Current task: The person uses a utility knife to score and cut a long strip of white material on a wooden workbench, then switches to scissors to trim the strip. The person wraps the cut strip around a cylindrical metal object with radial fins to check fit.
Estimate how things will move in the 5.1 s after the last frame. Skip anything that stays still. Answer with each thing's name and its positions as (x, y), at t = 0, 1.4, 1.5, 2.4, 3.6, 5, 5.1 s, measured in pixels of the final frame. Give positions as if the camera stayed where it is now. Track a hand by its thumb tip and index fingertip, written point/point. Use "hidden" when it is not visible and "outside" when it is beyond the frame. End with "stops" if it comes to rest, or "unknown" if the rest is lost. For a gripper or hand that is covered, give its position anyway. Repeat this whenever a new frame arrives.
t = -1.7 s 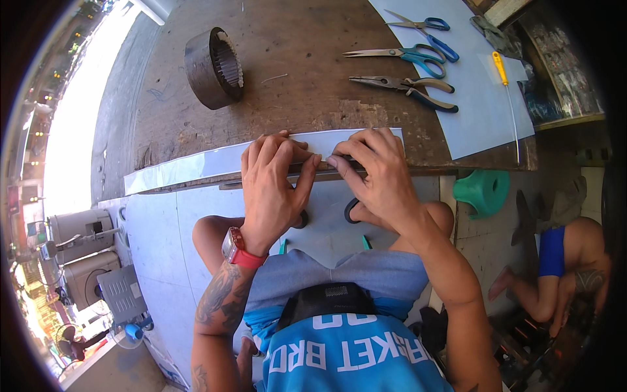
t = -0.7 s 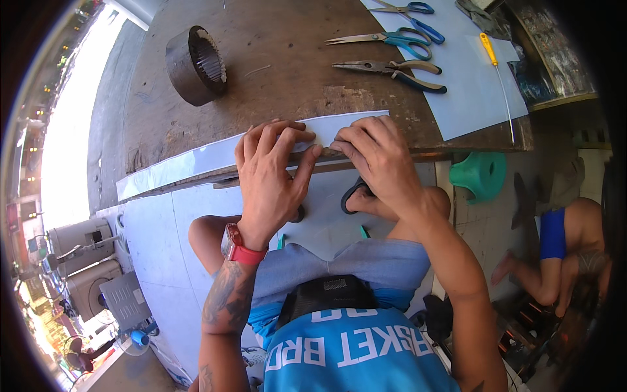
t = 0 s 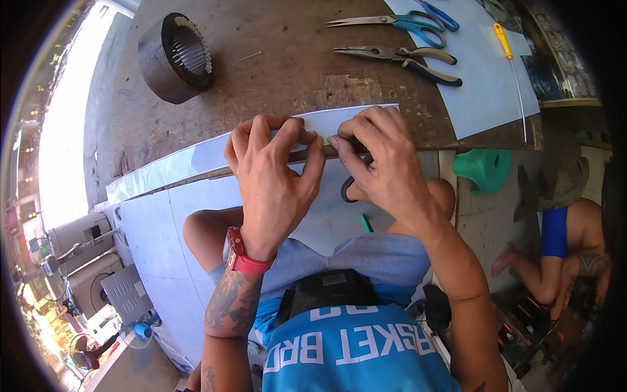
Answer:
left hand: (314, 147)/(306, 136) (322, 154)/(316, 142) (323, 151)/(317, 142) (330, 144)/(334, 132) (352, 143)/(343, 133) (367, 139)/(358, 133) (366, 139)/(358, 133)
right hand: (341, 143)/(344, 135) (347, 153)/(349, 144) (349, 150)/(354, 143) (356, 148)/(359, 141) (380, 145)/(382, 135) (385, 136)/(397, 127) (383, 134)/(401, 121)

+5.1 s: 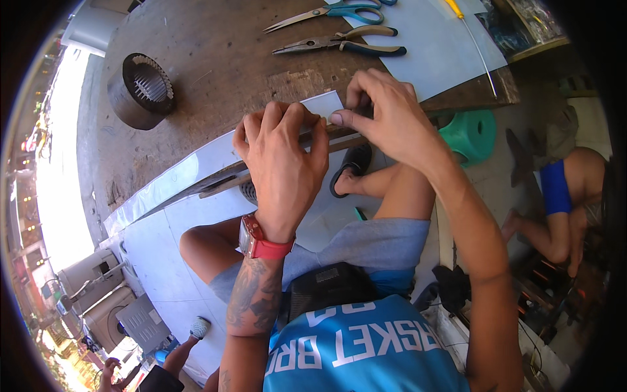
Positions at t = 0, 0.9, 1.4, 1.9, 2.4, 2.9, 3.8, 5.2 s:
long white strip: (214, 156) (201, 154) (215, 154) (215, 156) (216, 155) (214, 157) (222, 152) (232, 149)
long-nose pliers: (335, 41) (341, 38) (374, 154) (335, 158) (342, 148) (409, 125) (386, 141) (338, 164)
left hand: (319, 126)/(311, 122) (280, 142)/(265, 132) (295, 133)/(286, 127) (296, 133)/(287, 133) (296, 136)/(288, 134) (295, 133)/(286, 130) (307, 144)/(300, 118) (293, 141)/(280, 138)
right hand: (337, 119)/(354, 102) (359, 47)/(355, 14) (376, 179)/(384, 130) (346, 188)/(326, 148) (353, 169)/(337, 123) (408, 132)/(402, 92) (379, 149)/(380, 100) (347, 179)/(326, 147)

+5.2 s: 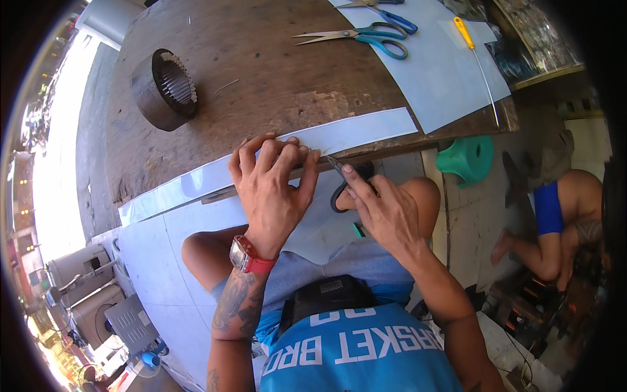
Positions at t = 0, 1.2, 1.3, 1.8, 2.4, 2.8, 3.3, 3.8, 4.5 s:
long white strip: (253, 161) (250, 165) (249, 167) (248, 163) (247, 160) (258, 152) (237, 177) (225, 96) (389, 137)
long-nose pliers: (352, 183) (364, 167) (341, 176) (332, 170) (376, 166) (432, 136) (480, 91) stops
teal-handled scissors: (357, 34) (357, 34) (357, 34) (357, 34) (357, 34) (357, 34) (357, 34) (381, 6) (299, 220)
left hand: (312, 158)/(301, 154) (312, 160)/(301, 154) (308, 164)/(302, 155) (301, 166)/(303, 153) (299, 164)/(299, 152) (292, 174)/(294, 146) (195, 201)/(198, 179) (182, 202)/(183, 194) (236, 203)/(235, 193)
right hand: (358, 198)/(344, 167) (370, 171)/(374, 142) (344, 188)/(347, 156) (341, 182)/(348, 148) (366, 169)/(373, 146) (411, 126)/(416, 106) (394, 29)/(392, 22) (367, 6)/outside (279, 195)/(267, 199)

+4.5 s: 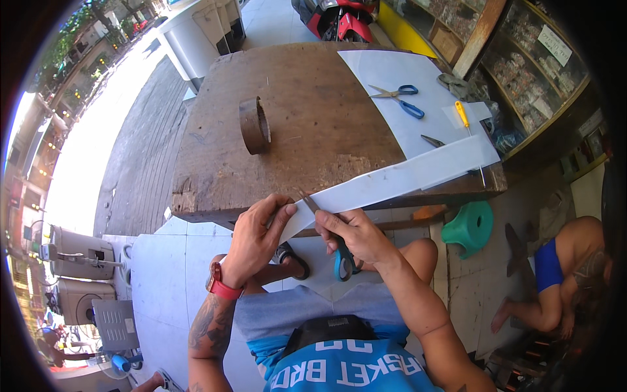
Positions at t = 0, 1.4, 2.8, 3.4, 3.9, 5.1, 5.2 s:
long white strip: (392, 181) (313, 94) (334, 147) (355, 168) (360, 167) (353, 191) (314, 173)
teal-handled scissors: (329, 230) (362, 212) (353, 265) (354, 232) (336, 263) (482, 157) (477, 166)
left hand: (291, 209)/(287, 206) (280, 117)/(298, 107) (323, 146)/(334, 146) (300, 237)/(305, 238) (308, 234)/(312, 247) (212, 284)/(223, 305) (218, 276)/(232, 296)
right hand: (320, 209)/(309, 215) (344, 208)/(336, 190) (333, 253)/(312, 232) (347, 210)/(332, 197) (322, 239)/(307, 234) (487, 125)/(487, 117) (475, 136)/(472, 127)

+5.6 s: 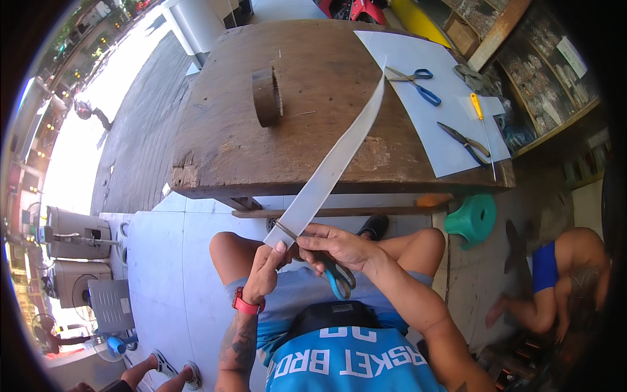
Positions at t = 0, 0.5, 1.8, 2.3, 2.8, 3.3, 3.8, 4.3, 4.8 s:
long white strip: (338, 160) (364, 164) (321, 139) (334, 114) (370, 187) (325, 155) (289, 136) (280, 226) (281, 206)
teal-handled scissors: (318, 258) (314, 210) (373, 211) (364, 159) (473, 110) (347, 170) (324, 181) (365, 129) (412, 132)
left hand: (279, 240)/(292, 253) (280, 215)/(289, 229) (300, 225)/(310, 244) (322, 243)/(324, 260) (284, 304)/(294, 311) (208, 211)/(217, 173) (282, 150)/(292, 135) (286, 207)/(286, 212) (268, 182)/(278, 195)
right hand: (300, 240)/(284, 240) (296, 206)/(286, 197) (364, 190)/(360, 165) (351, 158)/(344, 136) (460, 93)/(452, 75) (302, 187)/(280, 166) (298, 157)/(281, 158) (358, 114)/(341, 97) (407, 121)/(407, 114)

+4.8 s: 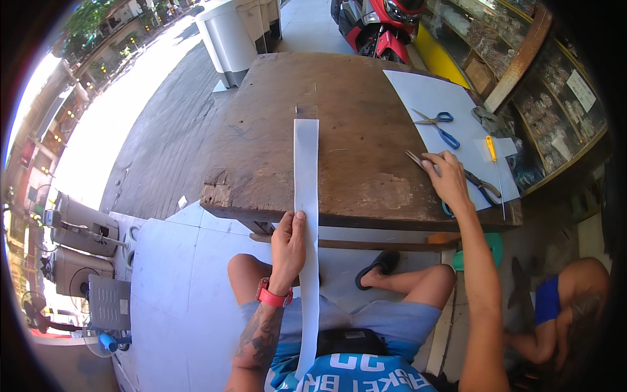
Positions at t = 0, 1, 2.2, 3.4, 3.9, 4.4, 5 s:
long white strip: (309, 235) (249, 181) (312, 224) (269, 201) (269, 188) (269, 196) (271, 200)
blue-handled scissors: (434, 122) (434, 122) (465, 130) (392, 190) (362, 232) stops
left hand: (299, 211)/(306, 224) (241, 163)/(244, 158) (310, 210)/(311, 192) (338, 195)/(337, 177) (330, 174)/(322, 161) (334, 181)/(326, 168) (334, 184)/(326, 171)
right hand: (428, 163)/(428, 156) (469, 164)/(471, 152) (452, 134)/(458, 131) (373, 206)/(376, 191) (342, 244)/(353, 232) stops

